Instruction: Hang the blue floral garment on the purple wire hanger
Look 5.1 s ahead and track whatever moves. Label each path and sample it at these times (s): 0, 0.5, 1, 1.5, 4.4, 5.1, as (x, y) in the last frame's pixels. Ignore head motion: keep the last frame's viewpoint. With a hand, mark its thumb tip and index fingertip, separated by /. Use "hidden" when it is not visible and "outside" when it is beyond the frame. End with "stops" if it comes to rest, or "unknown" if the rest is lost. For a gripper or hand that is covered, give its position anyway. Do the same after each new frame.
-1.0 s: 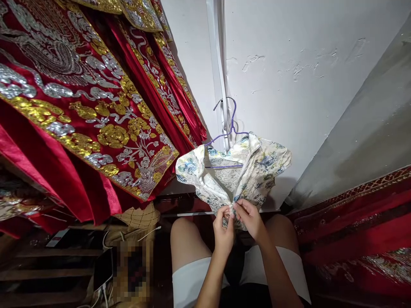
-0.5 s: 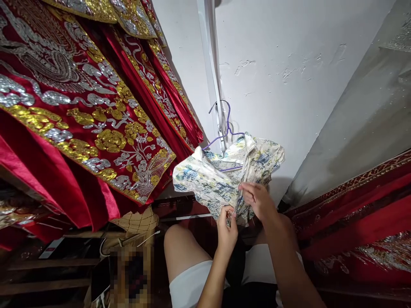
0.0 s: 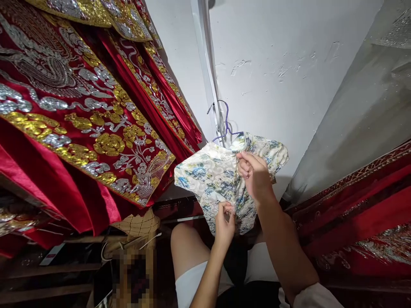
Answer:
blue floral garment: (229, 180) (234, 184) (236, 173) (235, 204) (242, 184) (260, 185)
purple wire hanger: (226, 137) (226, 137) (226, 137) (226, 137) (225, 139) (245, 122)
left hand: (234, 209)/(232, 207) (227, 160)/(229, 159) (171, 176)/(174, 176) (209, 196)/(212, 198) (189, 155)/(191, 165) (221, 130)/(220, 129)
right hand: (240, 151)/(238, 158) (233, 166)/(236, 175) (236, 194)/(239, 203) unknown

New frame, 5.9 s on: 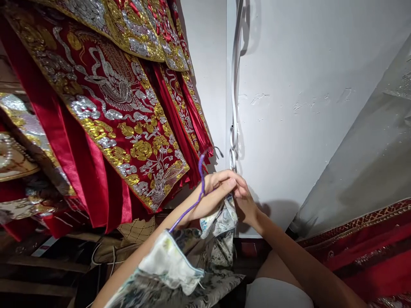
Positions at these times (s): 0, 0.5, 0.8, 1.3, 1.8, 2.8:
blue floral garment: (196, 261) (221, 196) (226, 200) (218, 206) (235, 190) (233, 195)
purple wire hanger: (193, 205) (228, 145) (230, 160) stops
left hand: (238, 182)/(242, 187) (184, 197)/(199, 197) (203, 216)/(204, 214) (199, 227)/(193, 224) (236, 231)/(238, 232) (237, 238)/(235, 239)
right hand: (223, 203)/(217, 182) (261, 163)/(259, 141) (263, 195)/(267, 171) (236, 221)/(238, 230) (234, 228)/(236, 238) (245, 217)/(244, 220)

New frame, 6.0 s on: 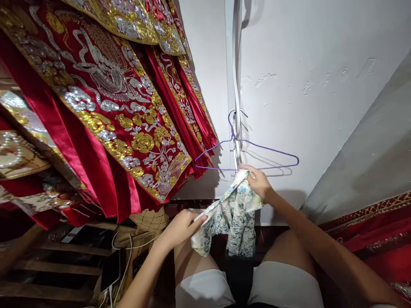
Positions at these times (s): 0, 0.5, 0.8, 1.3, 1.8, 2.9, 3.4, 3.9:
blue floral garment: (234, 214) (239, 205) (244, 199) (256, 194) (256, 192) (219, 243) (251, 191) (231, 195)
purple wire hanger: (241, 154) (245, 156) (243, 150) (236, 143) (235, 144) (218, 204) (271, 135) (247, 147)
left hand: (207, 217)/(196, 232) (198, 169)/(201, 164) (203, 166)/(206, 161) (199, 153)/(202, 148) (206, 154)/(208, 160) (233, 162)/(230, 193) (184, 149)/(202, 153) (218, 209)/(215, 210)
right hand: (246, 175)/(239, 169) (253, 181)/(253, 186) (279, 171)/(288, 146) (287, 163)/(286, 166) unknown

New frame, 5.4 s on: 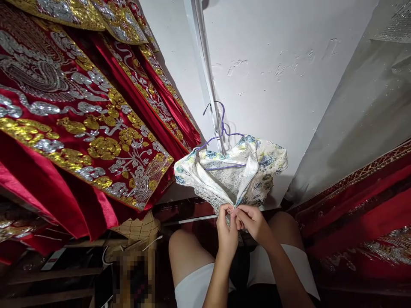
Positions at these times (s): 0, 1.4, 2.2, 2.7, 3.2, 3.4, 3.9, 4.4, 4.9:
blue floral garment: (231, 178) (229, 184) (233, 178) (231, 185) (239, 226) (221, 220) (238, 235) (252, 213) (262, 204)
left hand: (234, 210)/(234, 213) (239, 216)/(238, 221) (187, 154)/(192, 156) (184, 200)/(188, 194) (244, 215)/(250, 228) (252, 217)/(259, 226) (237, 218)/(237, 200) (219, 212)/(222, 195) (246, 224)/(245, 219)
right hand: (232, 210)/(234, 221) (229, 160)/(231, 165) (232, 180)/(239, 186) (223, 223)/(227, 225) (242, 203)/(233, 213) (246, 199)/(232, 208) (230, 223)/(225, 216) (239, 185)/(237, 185) (264, 169)/(262, 171)

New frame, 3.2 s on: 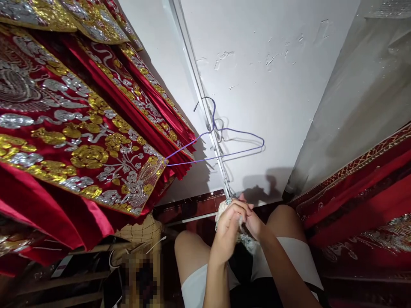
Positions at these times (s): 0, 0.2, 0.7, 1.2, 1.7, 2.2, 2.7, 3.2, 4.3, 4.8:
blue floral garment: (236, 224) (218, 219) (235, 234) (247, 211) (258, 201) (225, 198) (235, 192) (229, 201) (248, 189) (241, 194)
purple wire hanger: (215, 144) (215, 144) (215, 144) (215, 144) (215, 144) (215, 144) (234, 141) (231, 147) (214, 140) (227, 137)
left hand: (240, 214)/(247, 227) (248, 215)/(256, 223) (233, 217)/(234, 198) (216, 211)/(218, 194) (243, 222)/(243, 216) (184, 200)/(186, 200) (181, 187)/(187, 184) (176, 197)/(175, 198) (191, 153)/(193, 148) (216, 139)/(210, 143)
right hand: (239, 201)/(232, 210) (243, 197)/(230, 206) (225, 222)/(221, 215) (233, 184)/(232, 183) (258, 165)/(256, 167) (240, 162)/(231, 158) (267, 164)/(256, 160) (263, 167)/(253, 163) unknown

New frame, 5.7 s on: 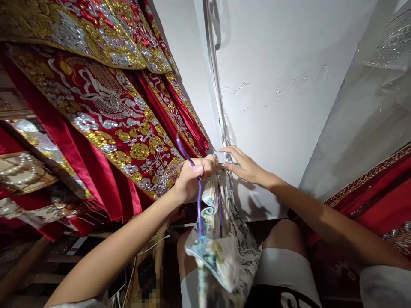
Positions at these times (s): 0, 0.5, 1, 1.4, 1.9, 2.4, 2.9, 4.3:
blue floral garment: (225, 248) (209, 200) (236, 183) (238, 188) (234, 184) (234, 176) (233, 179) (231, 185)
purple wire hanger: (200, 197) (205, 154) (227, 147) (225, 151) (221, 148) stops
left hand: (204, 161)/(201, 181) (201, 142)/(206, 143) (213, 144)/(221, 141) (211, 165)/(202, 151) (227, 169)/(230, 164) (229, 181)/(225, 180) (230, 200)/(230, 200) (228, 181)/(228, 173)
right hand: (223, 166)/(217, 157) (240, 148)/(243, 153) (260, 145)/(269, 155) (260, 156)/(257, 152) (230, 167)/(226, 157) (233, 185)/(234, 194) (235, 198)/(236, 207) (229, 163)/(229, 176)

